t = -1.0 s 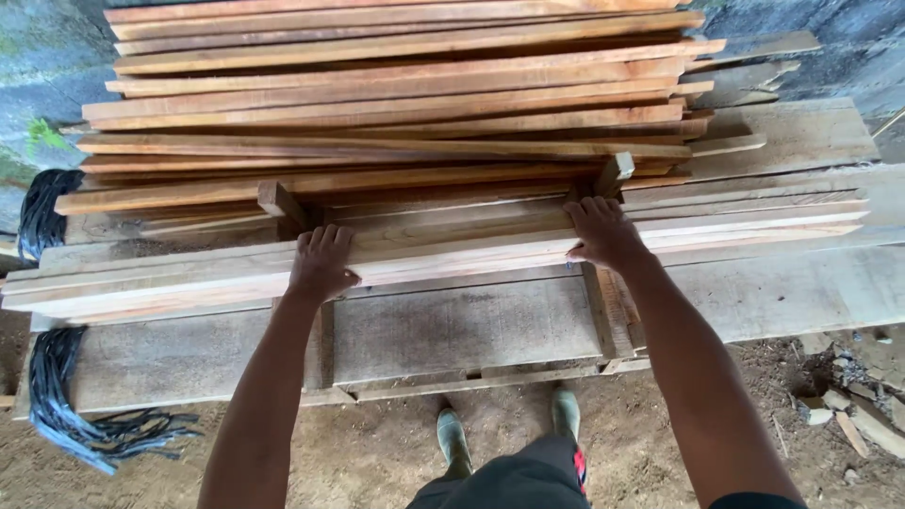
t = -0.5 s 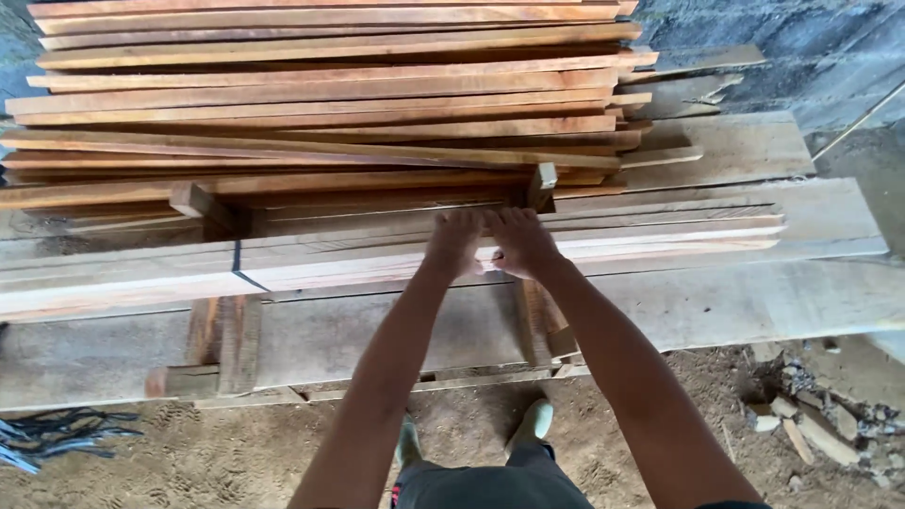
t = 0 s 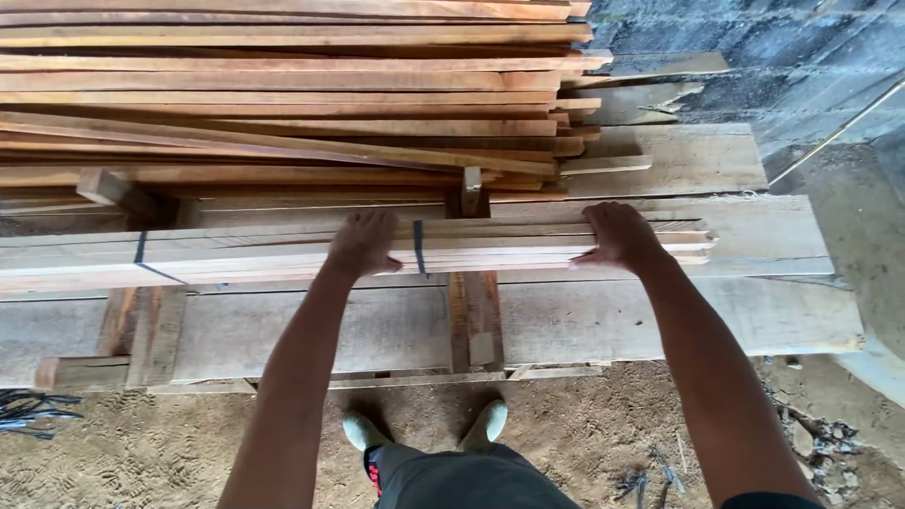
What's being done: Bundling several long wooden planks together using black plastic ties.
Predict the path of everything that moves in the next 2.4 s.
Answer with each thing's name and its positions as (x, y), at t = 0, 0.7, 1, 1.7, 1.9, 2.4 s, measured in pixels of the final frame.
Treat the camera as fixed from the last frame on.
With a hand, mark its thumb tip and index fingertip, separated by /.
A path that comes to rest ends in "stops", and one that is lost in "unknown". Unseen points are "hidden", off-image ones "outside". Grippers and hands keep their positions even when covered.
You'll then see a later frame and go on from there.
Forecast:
left hand: (394, 267)/(389, 225) (496, 268)/(493, 218) (498, 261)/(496, 219) (502, 263)/(496, 218) (500, 263)/(495, 219) (464, 258)/(462, 219)
right hand: (577, 268)/(588, 216) (569, 266)/(581, 220) (609, 260)/(586, 211) (562, 263)/(573, 217) (555, 260)/(573, 218) (552, 260)/(574, 214)

